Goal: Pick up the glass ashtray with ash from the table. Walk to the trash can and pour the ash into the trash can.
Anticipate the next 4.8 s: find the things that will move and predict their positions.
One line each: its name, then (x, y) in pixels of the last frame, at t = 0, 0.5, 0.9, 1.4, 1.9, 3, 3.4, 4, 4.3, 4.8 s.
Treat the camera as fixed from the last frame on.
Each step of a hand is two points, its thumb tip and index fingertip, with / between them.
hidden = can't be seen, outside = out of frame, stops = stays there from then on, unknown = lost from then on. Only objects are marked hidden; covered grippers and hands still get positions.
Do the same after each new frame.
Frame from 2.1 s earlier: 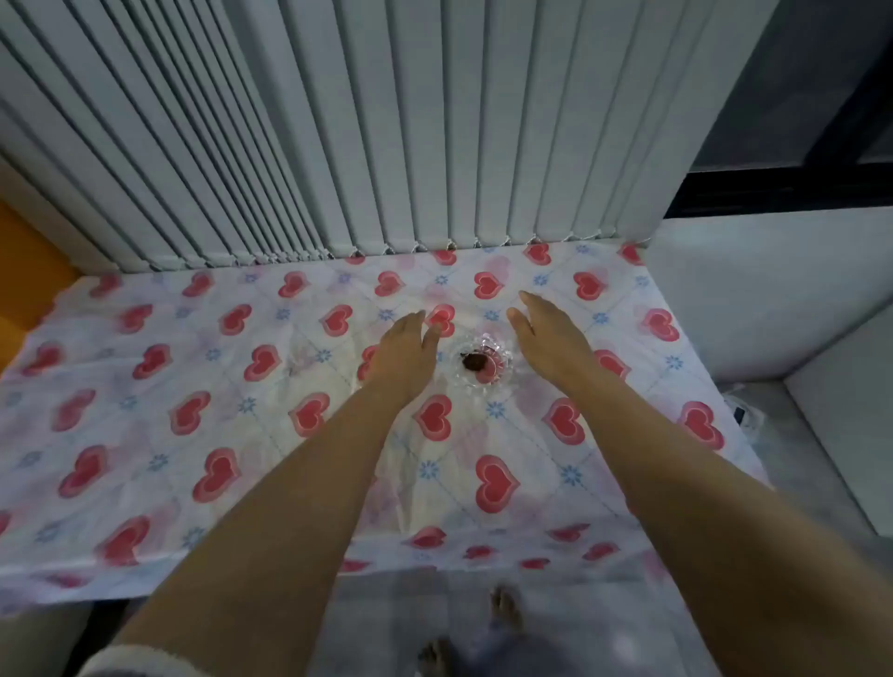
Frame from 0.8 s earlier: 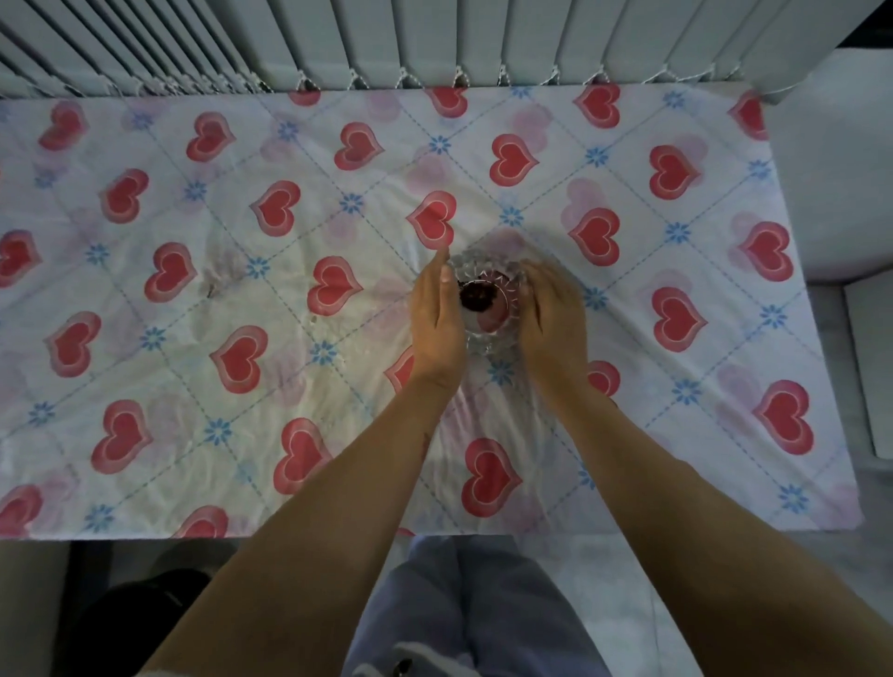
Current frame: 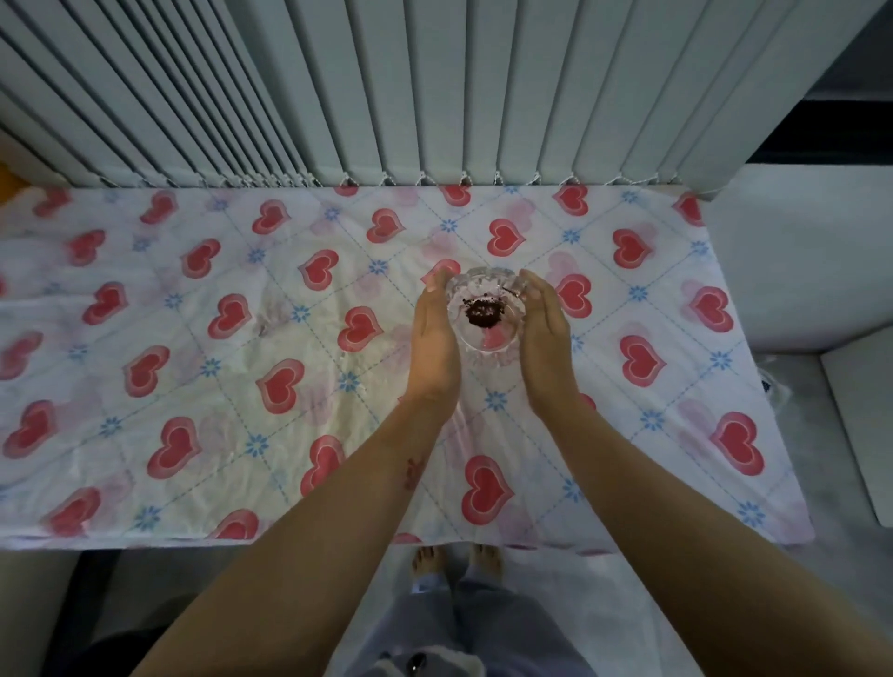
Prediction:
clear glass ashtray: (486, 310) (451, 328) (326, 388) outside outside outside outside outside outside outside
left hand: (437, 274)/(449, 263) (392, 293)/(417, 266) (249, 360)/(283, 326) outside outside outside outside outside outside outside
right hand: (533, 288)/(518, 272) (505, 283)/(480, 269) (376, 320)/(348, 308) outside outside outside outside (89, 665)/(80, 668) (85, 671)/(76, 670) outside

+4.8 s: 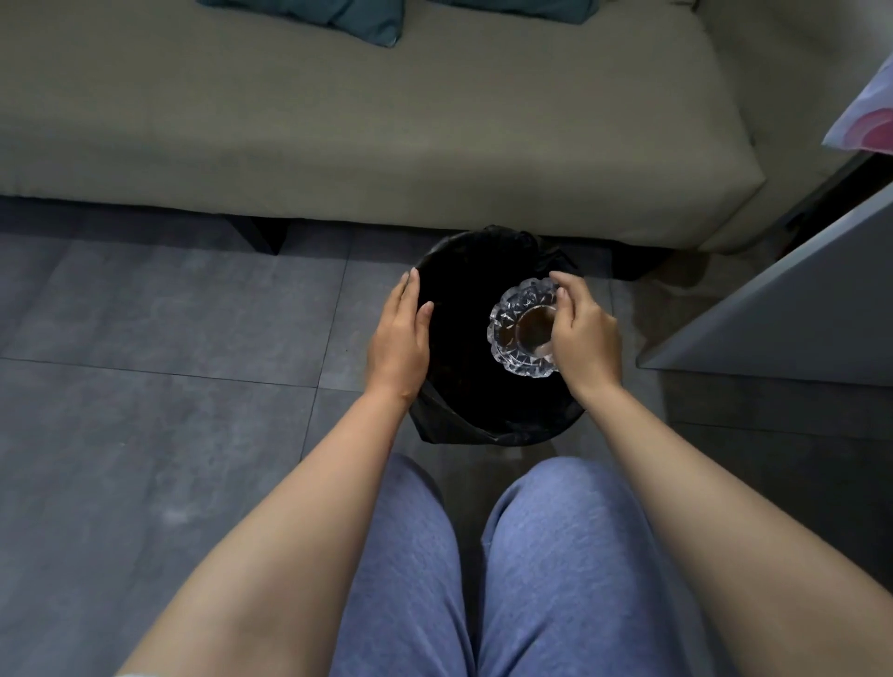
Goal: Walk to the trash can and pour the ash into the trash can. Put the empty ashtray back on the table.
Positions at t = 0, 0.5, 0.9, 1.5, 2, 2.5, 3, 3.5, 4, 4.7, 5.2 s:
clear glass ashtray: (530, 328) (534, 346) (530, 339) (534, 324) (531, 320) (502, 320) (541, 246) hidden hidden hidden hidden
left hand: (425, 302)/(411, 267) (422, 305)/(406, 271) (421, 305)/(405, 272) (395, 311)/(376, 285) (403, 305)/(379, 280) (461, 281)/(476, 271) (473, 177)/(497, 179) unknown
right hand: (562, 293)/(550, 279) (563, 312)/(552, 295) (560, 307)/(550, 286) (576, 295)/(565, 280) (574, 295)/(562, 280) (550, 296)/(535, 285) (616, 207)/(584, 189) unknown

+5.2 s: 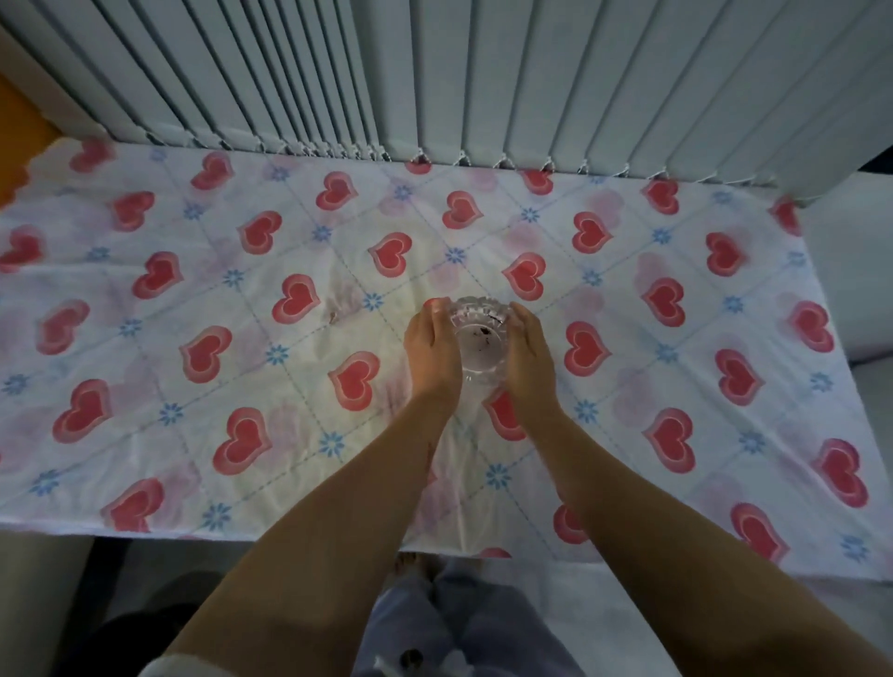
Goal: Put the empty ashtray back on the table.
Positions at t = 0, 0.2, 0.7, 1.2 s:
left hand: (438, 304)/(460, 304) (439, 311)/(458, 304) (448, 310)/(453, 308) (473, 379)/(433, 316)
right hand: (517, 314)/(507, 305) (513, 313)/(509, 302) (504, 332)/(517, 310) (499, 376)/(525, 323)

